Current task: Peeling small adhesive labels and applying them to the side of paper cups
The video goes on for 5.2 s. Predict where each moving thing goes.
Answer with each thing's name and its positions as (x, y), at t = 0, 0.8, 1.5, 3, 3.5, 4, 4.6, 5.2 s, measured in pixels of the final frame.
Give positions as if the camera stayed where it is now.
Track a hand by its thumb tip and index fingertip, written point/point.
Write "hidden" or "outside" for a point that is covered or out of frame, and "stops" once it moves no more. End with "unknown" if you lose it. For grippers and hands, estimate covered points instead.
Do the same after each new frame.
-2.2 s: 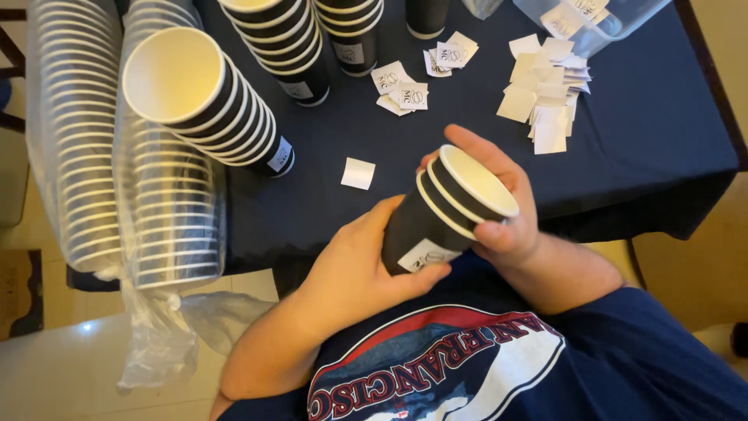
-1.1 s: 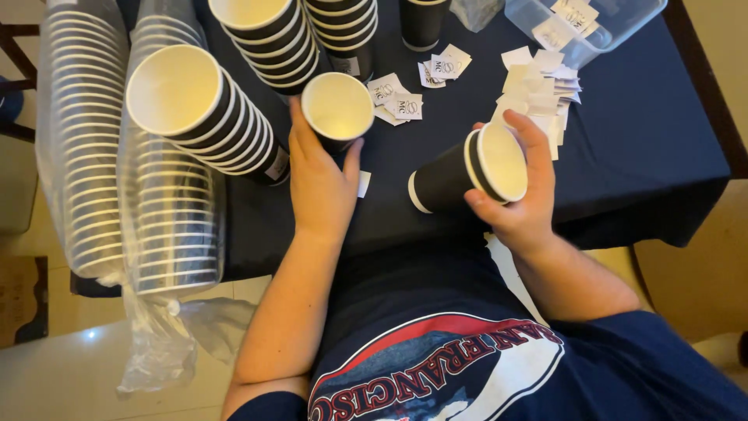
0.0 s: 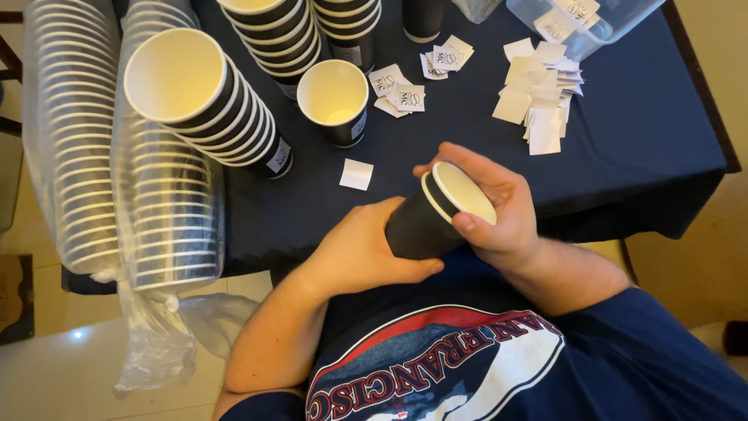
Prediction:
black paper cup: (421, 226) (400, 287) (371, 202) (413, 147) stops
black paper cup: (459, 195) (454, 275) (481, 54) (499, 58) stops
white MC logo label: hidden hidden hidden hidden (463, 166) (386, 202) (394, 213) (386, 213)
left hand: (438, 270)/(420, 222) (398, 333)/(383, 274) (392, 231)/(350, 176) unknown
right hand: (456, 230)/(445, 152) (472, 306)/(450, 251) (465, 90)/outside (446, 159)/(445, 153) (475, 172)/(469, 165) (396, 211)/(390, 202) (386, 214)/(386, 210) (390, 212)/(386, 210)

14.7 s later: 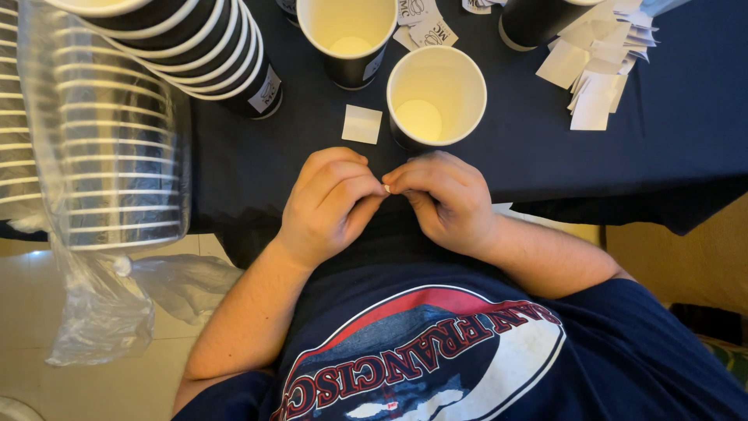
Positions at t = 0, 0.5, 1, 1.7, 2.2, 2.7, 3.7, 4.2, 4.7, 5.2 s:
black paper cup: (435, 99) (435, 99) (435, 99) (435, 99) (435, 99) (436, 137) (393, 164) (405, 168) (401, 163) (406, 161)
white MC logo label: (387, 188) (384, 189) (397, 208) (427, 216) (529, 129) (493, 211) (485, 189) (439, 210) (433, 220) (433, 196)
white label backing paper: hidden hidden hidden (389, 217) (313, 143) stops
left hand: (386, 180)/(382, 186) (383, 182)/(380, 187) (380, 199)/(372, 198) (368, 216)/(362, 205) (302, 176)/(311, 147) (466, 193)/(415, 94) (354, 137)/(410, 118) (361, 127)/(426, 118) (351, 138)/(405, 123) (363, 138)/(425, 125)
right hand: (397, 178)/(391, 188) (391, 187)/(387, 191) (424, 196)/(395, 196) (442, 204)/(443, 207) (538, 129)/(554, 93) (510, 213)/(494, 207) (496, 180)/(491, 177) (446, 195)/(455, 173) (445, 211)/(455, 175) (438, 195)/(463, 137)

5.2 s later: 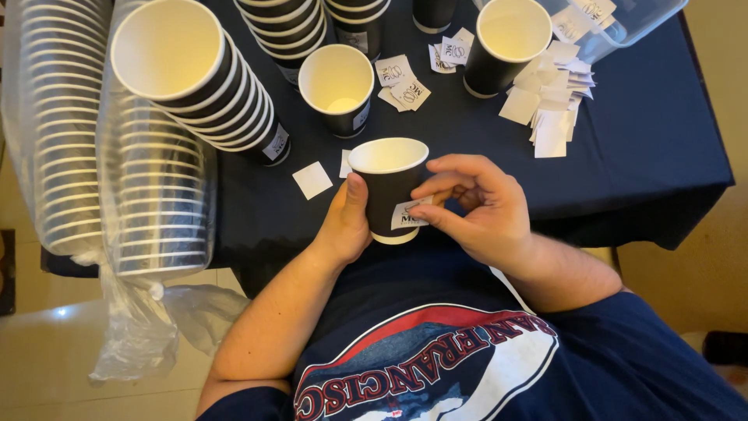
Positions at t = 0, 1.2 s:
right hand: (414, 213)/(429, 165) (436, 170)/(442, 150)

